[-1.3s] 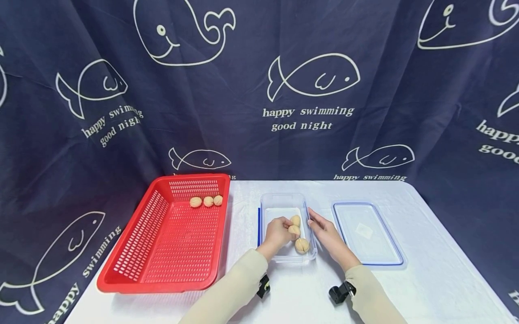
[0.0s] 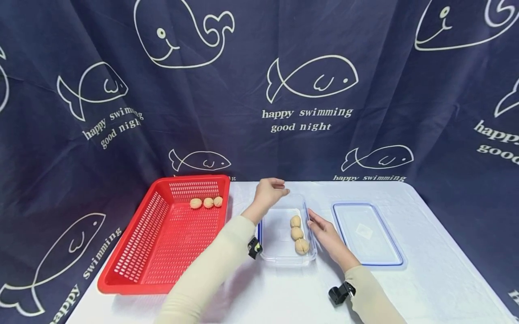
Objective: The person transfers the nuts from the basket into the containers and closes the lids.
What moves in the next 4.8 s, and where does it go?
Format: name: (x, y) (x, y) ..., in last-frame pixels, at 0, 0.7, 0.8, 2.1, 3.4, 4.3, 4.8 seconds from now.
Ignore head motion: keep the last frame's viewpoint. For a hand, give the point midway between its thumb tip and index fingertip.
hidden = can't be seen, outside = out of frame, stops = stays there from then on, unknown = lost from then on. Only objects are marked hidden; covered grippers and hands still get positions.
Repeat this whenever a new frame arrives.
left hand: (292, 188) (239, 165) (235, 165) (193, 196) (200, 205) (199, 202) (202, 194)

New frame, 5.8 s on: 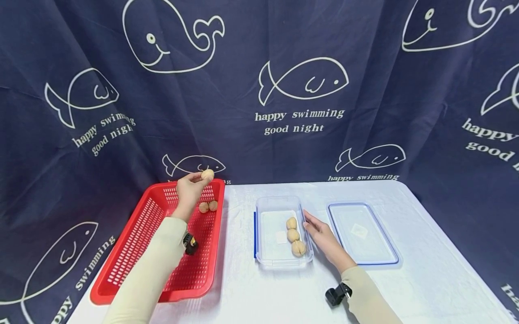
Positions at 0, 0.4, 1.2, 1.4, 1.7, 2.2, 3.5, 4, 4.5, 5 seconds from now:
tan walnut: (208, 175) (222, 169) (264, 167) (273, 169) (281, 174) (287, 184) (292, 207) (290, 212) stops
left hand: (211, 176) (226, 171) (268, 168) (278, 171) (286, 175) (291, 185) (295, 208) (294, 209) (294, 199) (289, 179)

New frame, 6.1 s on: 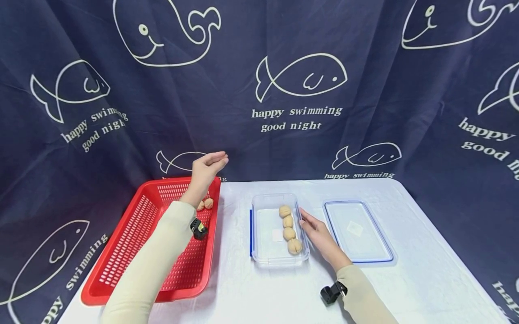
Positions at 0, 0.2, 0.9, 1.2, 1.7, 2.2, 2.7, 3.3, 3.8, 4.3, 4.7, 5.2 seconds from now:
tan walnut: (200, 205) (200, 205) (200, 205) (200, 205) (199, 204) (199, 204) (198, 203) (192, 190) (202, 180) (225, 176) (249, 181) (275, 206)
left hand: (230, 157) (215, 163) (198, 186) (199, 196) (202, 204) (202, 206) (201, 204) (195, 190) (205, 180) (229, 177) (253, 183) (280, 206)

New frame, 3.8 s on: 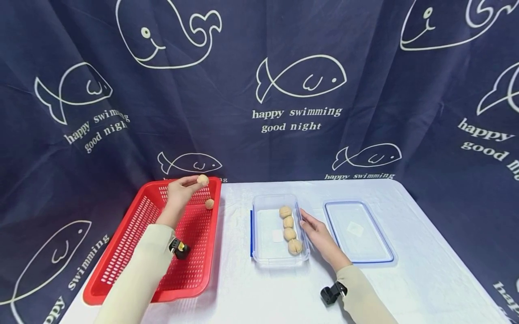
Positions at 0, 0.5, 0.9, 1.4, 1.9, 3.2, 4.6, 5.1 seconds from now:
tan walnut: (203, 181) (225, 176) (249, 182) (274, 206) (284, 228) (284, 239) stops
left hand: (205, 180) (229, 178) (253, 183) (280, 207) (289, 231) (290, 239) (257, 164) (216, 165)

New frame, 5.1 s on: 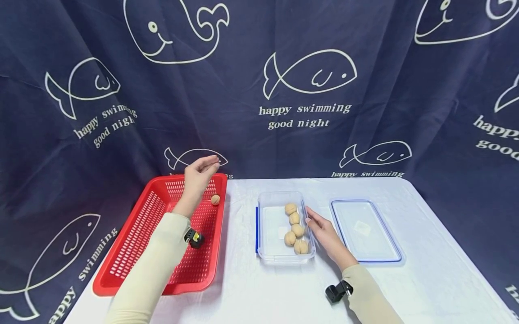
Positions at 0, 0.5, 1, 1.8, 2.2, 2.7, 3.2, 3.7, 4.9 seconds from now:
tan walnut: (215, 199) (215, 199) (215, 199) (216, 200) (216, 200) (213, 194) (207, 184) (209, 176) (256, 169)
left hand: (222, 161) (214, 179) (215, 192) (219, 202) (219, 201) (216, 195) (210, 186) (212, 177) (261, 170)

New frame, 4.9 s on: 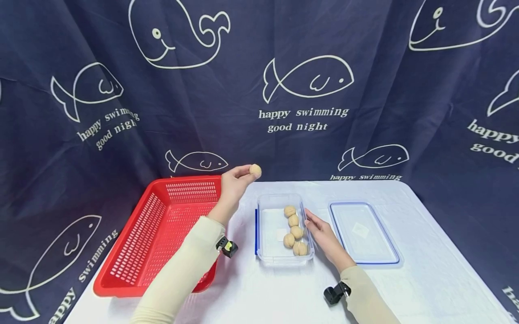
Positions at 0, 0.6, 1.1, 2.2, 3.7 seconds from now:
tan walnut: (255, 170) (274, 187) (281, 202) (286, 221) (284, 223)
left hand: (260, 172) (279, 188) (287, 204) (291, 223) (351, 223)

